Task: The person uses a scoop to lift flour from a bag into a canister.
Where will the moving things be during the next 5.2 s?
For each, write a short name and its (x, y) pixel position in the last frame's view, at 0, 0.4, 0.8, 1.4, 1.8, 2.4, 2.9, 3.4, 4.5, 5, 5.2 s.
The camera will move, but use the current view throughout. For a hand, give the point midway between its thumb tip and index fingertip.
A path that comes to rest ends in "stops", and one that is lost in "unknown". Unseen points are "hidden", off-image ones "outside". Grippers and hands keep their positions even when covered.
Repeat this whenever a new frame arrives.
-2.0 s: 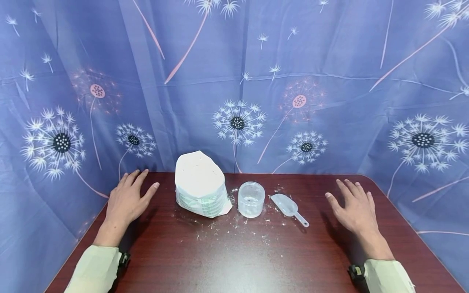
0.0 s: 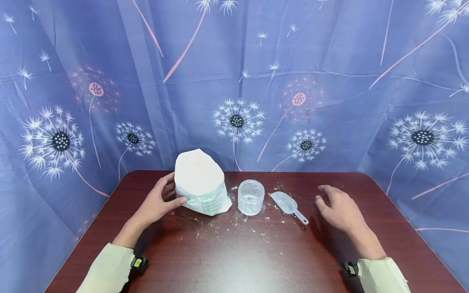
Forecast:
translucent plastic scoop: (288, 205) (288, 205) (288, 206) (288, 205) (288, 204) (294, 201) (297, 195) (299, 187) (286, 177) (274, 172) (270, 170)
right hand: (320, 192) (308, 200) (301, 212) (303, 218) (304, 214) (308, 207) (312, 199) (316, 192) (305, 177) (294, 171) (289, 169)

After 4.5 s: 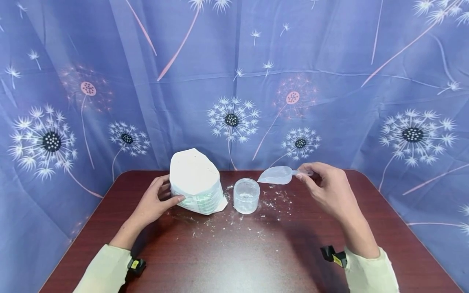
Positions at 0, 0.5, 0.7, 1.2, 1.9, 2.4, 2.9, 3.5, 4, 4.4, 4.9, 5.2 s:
translucent plastic scoop: (281, 175) (269, 170) (265, 168) (253, 164) (242, 161) (232, 159) (225, 165) (220, 167) (218, 168) (216, 169) stops
right hand: (300, 174) (289, 169) (284, 167) (273, 163) (261, 159) (247, 157) (237, 163) (232, 165) (228, 166) (226, 166) (222, 165) (220, 165)

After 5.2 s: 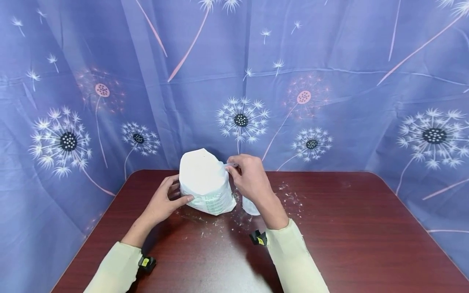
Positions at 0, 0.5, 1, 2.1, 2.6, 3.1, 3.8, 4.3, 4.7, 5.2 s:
translucent plastic scoop: (221, 169) (220, 170) (219, 171) (220, 170) (221, 169) (224, 168) (229, 167) (232, 166) (236, 166) (242, 167)
right hand: (228, 166) (226, 166) (224, 167) (225, 165) (227, 165) (235, 163) (241, 162) (245, 163) (250, 162) (256, 162)

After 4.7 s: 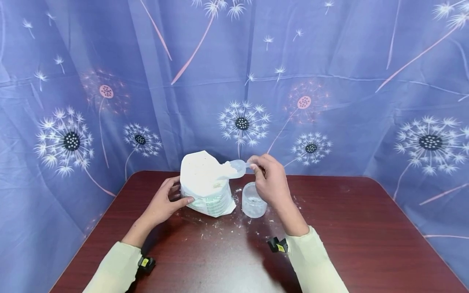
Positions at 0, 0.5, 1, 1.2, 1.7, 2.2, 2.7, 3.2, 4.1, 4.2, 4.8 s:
translucent plastic scoop: (237, 168) (243, 169) (251, 168) (254, 169) (263, 171) (271, 174) (276, 176) (273, 181) (268, 185) stops
right hand: (251, 164) (257, 165) (267, 164) (270, 165) (281, 167) (288, 170) (293, 172) (288, 174) (280, 178) (279, 178) (276, 179)

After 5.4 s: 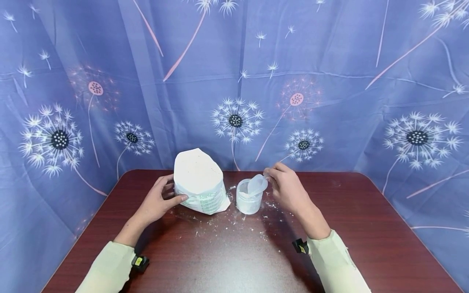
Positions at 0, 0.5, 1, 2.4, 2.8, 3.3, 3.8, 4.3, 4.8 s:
translucent plastic scoop: (259, 183) (261, 182) (264, 176) (252, 171) (248, 172) (240, 170) (230, 170) (226, 171) (221, 174)
right hand: (268, 175) (272, 174) (278, 169) (268, 166) (263, 167) (253, 165) (243, 165) (237, 166) (232, 168)

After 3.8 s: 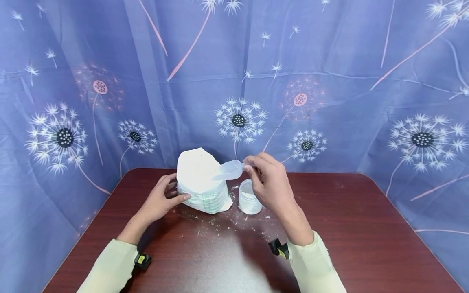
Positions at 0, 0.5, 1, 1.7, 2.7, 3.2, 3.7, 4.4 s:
translucent plastic scoop: (233, 170) (229, 171) (224, 173) (219, 175) (213, 177) (210, 177) stops
right hand: (246, 165) (241, 166) (235, 168) (228, 169) (220, 172) (216, 173) stops

